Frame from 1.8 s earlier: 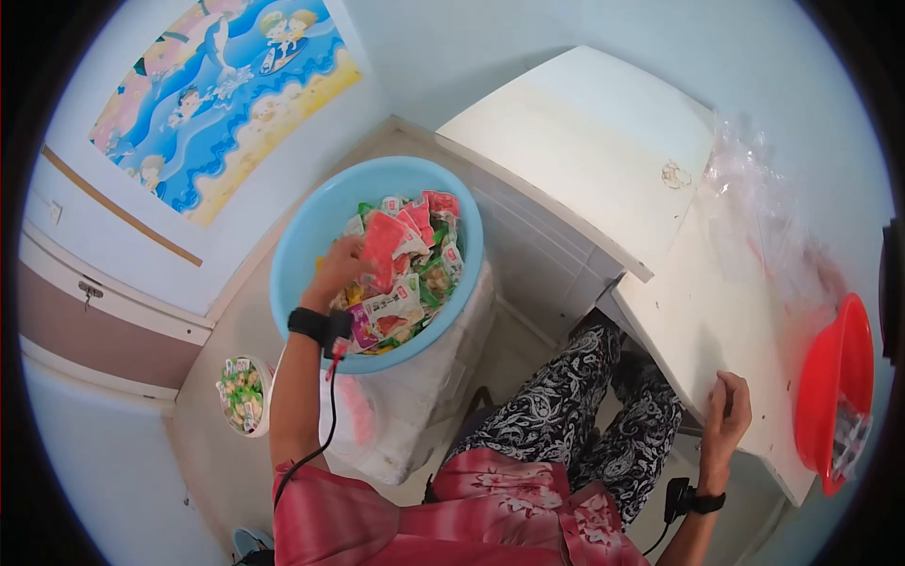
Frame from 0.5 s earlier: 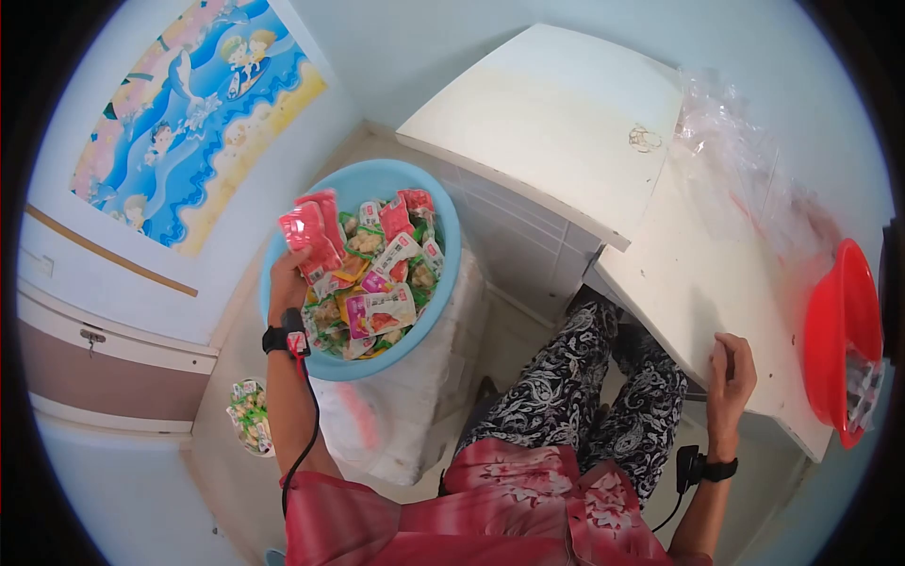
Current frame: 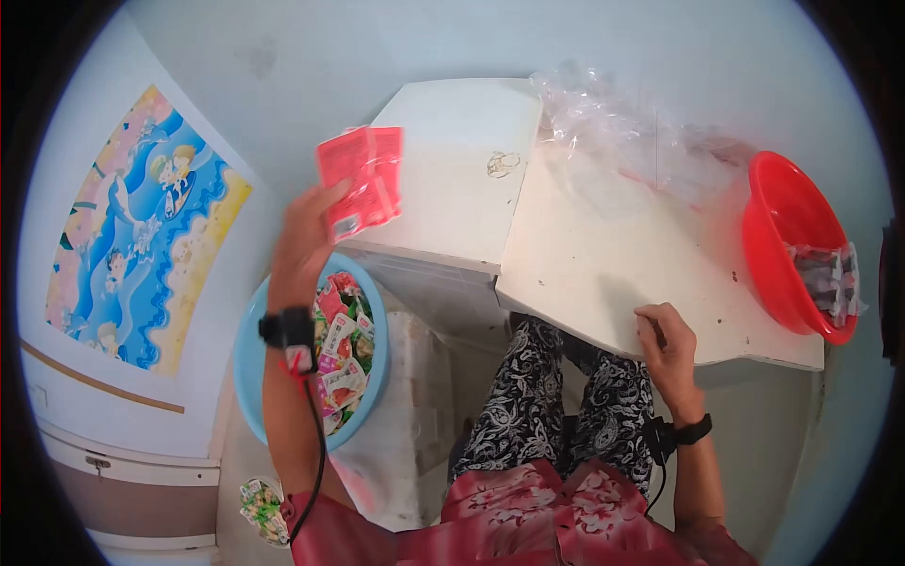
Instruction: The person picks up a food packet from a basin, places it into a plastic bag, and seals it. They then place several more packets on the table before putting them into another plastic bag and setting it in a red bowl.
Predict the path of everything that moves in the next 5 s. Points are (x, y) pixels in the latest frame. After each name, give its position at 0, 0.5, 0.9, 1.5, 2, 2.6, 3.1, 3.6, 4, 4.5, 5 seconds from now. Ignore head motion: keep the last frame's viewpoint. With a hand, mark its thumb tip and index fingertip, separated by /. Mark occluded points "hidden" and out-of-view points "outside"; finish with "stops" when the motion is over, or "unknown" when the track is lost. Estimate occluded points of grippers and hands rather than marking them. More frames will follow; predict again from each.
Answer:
bunch of red food packets: (361, 180) (437, 163) stops
bunch of red food packets: (335, 295) (335, 295) (335, 295) (341, 285) (336, 301) (334, 297) (337, 292) (335, 293) (336, 295) (335, 303) (276, 293)
left hand: (343, 185)/(357, 177) (282, 264)/(289, 260) (296, 354)/(295, 351) (331, 292)/(327, 271) (329, 312)/(329, 298) (334, 290)/(335, 280) (343, 293)/(337, 270) (342, 301)/(334, 277) (344, 300)/(320, 274) (340, 296)/(336, 286) (256, 294)/(259, 297)

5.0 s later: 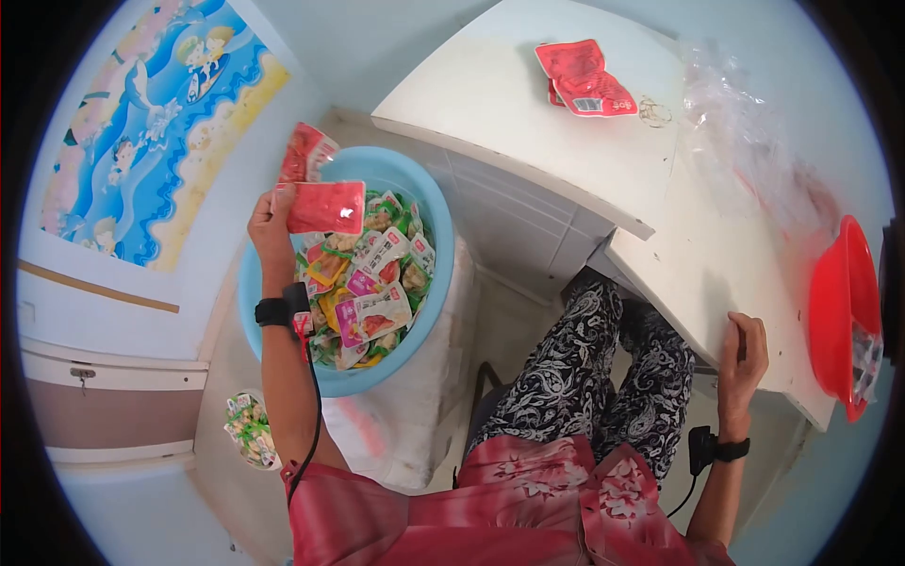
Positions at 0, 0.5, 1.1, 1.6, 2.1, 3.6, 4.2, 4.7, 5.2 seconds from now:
bunch of red food packets: (318, 191) (477, 30) (625, 56) (634, 71) stops
red food packet: hidden hidden hidden hidden hidden (276, 159) (519, 88) stops
left hand: (289, 189)/(292, 192) (415, 24)/(412, 31) (580, 22)/(567, 27) (281, 163)/(281, 151) (322, 334)/(331, 329) (248, 206)/(232, 195) (377, 124)/(356, 107) (357, 351)/(371, 341) (362, 304)/(360, 257)

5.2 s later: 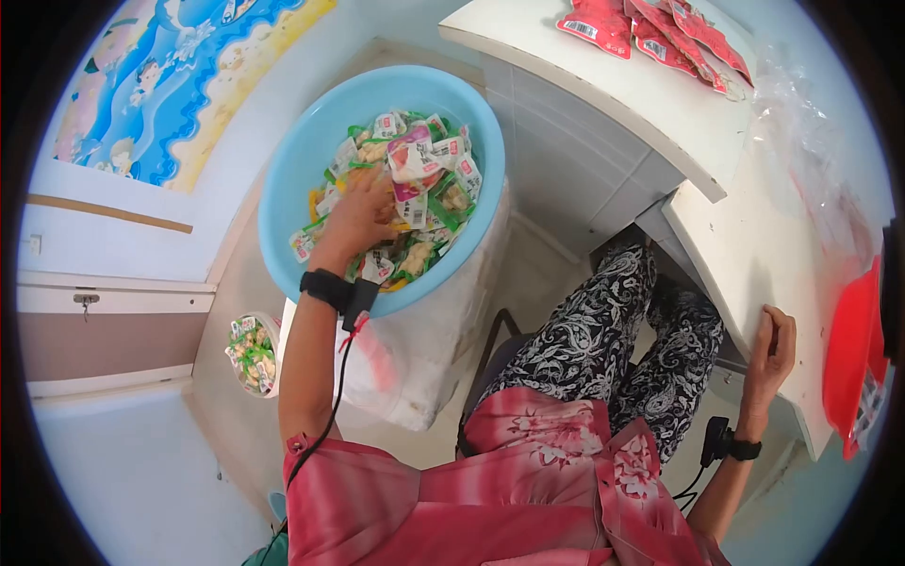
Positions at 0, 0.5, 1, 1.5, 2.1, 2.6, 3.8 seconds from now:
left hand: (390, 227)/(394, 177) (332, 201)/(317, 179) (412, 211)/(415, 155) (340, 156)/(333, 147) (386, 244)/(403, 234) (347, 220)/(372, 183) (454, 182)/(455, 154)

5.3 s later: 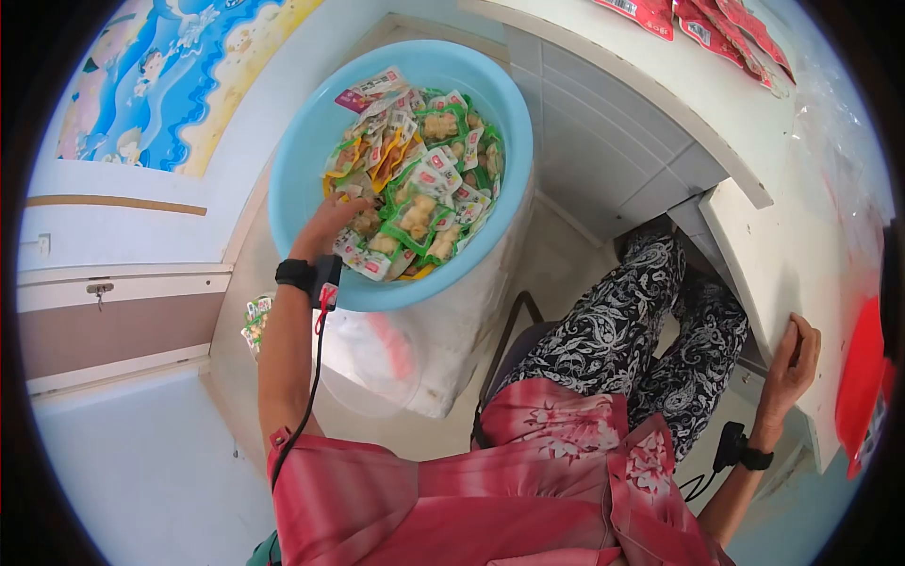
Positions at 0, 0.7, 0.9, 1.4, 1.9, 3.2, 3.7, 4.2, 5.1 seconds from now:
left hand: (369, 201)/(362, 194) (329, 171)/(329, 176) (327, 178)/(330, 195) (355, 163)/(356, 176) (370, 163)/(372, 164) (380, 141)/(380, 137) (335, 149)/(334, 158) (363, 145)/(343, 157) (430, 214)/(424, 192)

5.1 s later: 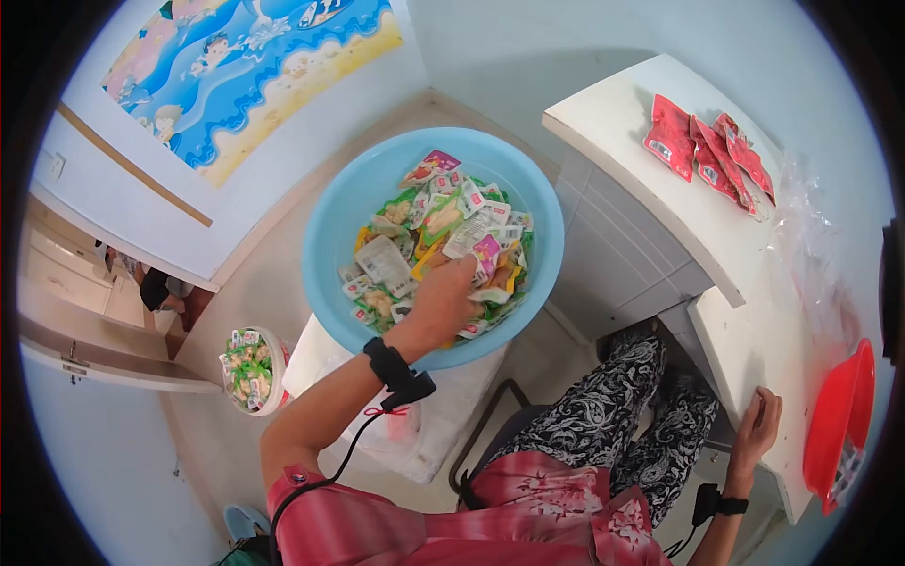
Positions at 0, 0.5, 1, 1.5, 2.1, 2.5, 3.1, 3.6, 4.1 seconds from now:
clear plastic zip bag: (799, 219) (799, 219) (799, 219) (799, 219) (799, 219) (802, 214) (822, 207) (771, 324) (736, 372)
left hand: (471, 294)/(471, 275) (471, 340)/(473, 317) (446, 288)/(440, 258) (468, 253)/(475, 222) (764, 367)/(778, 358) (761, 362)/(771, 350) (765, 360)/(774, 350) (785, 392)/(785, 343) (754, 356)/(755, 344)
right hand: (761, 398)/(761, 391) (761, 398)/(762, 390) (760, 401)/(761, 395) (765, 412)/(768, 412) (818, 365)/(818, 362) (833, 276)/(834, 271) (876, 232)/(878, 233) (829, 374)/(825, 374) (814, 421)/(807, 416)

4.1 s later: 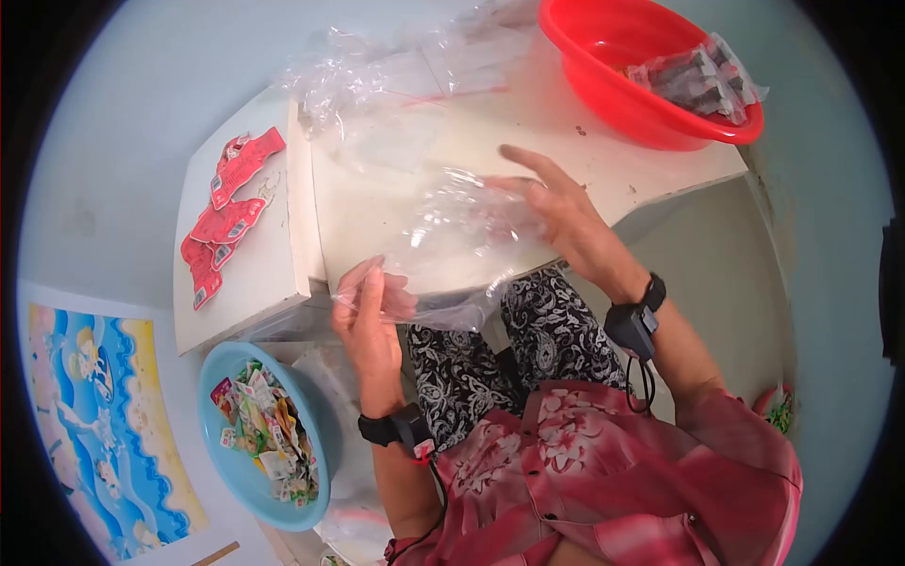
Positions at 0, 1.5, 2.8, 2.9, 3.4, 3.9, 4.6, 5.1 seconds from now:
red food packet: (229, 222) (229, 222) (229, 222) (229, 222) (229, 222) (229, 222) (229, 222) (207, 196)
clear plastic zip bag: (445, 248) (445, 283) (419, 236) (420, 236) (402, 240) (389, 231) (376, 243) (372, 240)
left hand: (376, 273)/(378, 254) (381, 307)/(393, 303) (451, 236)/(449, 233) (460, 242)/(455, 236) (440, 252)/(433, 239) (430, 235)/(427, 240) (424, 217)/(423, 218) (413, 217)/(412, 215)
right hand: (520, 184)/(514, 190) (501, 193)/(494, 181) (501, 243)/(498, 227) (483, 242)/(479, 229) (473, 228)/(476, 220) (476, 240)/(461, 222) (249, 243)/(245, 216) (211, 210)/(231, 191)

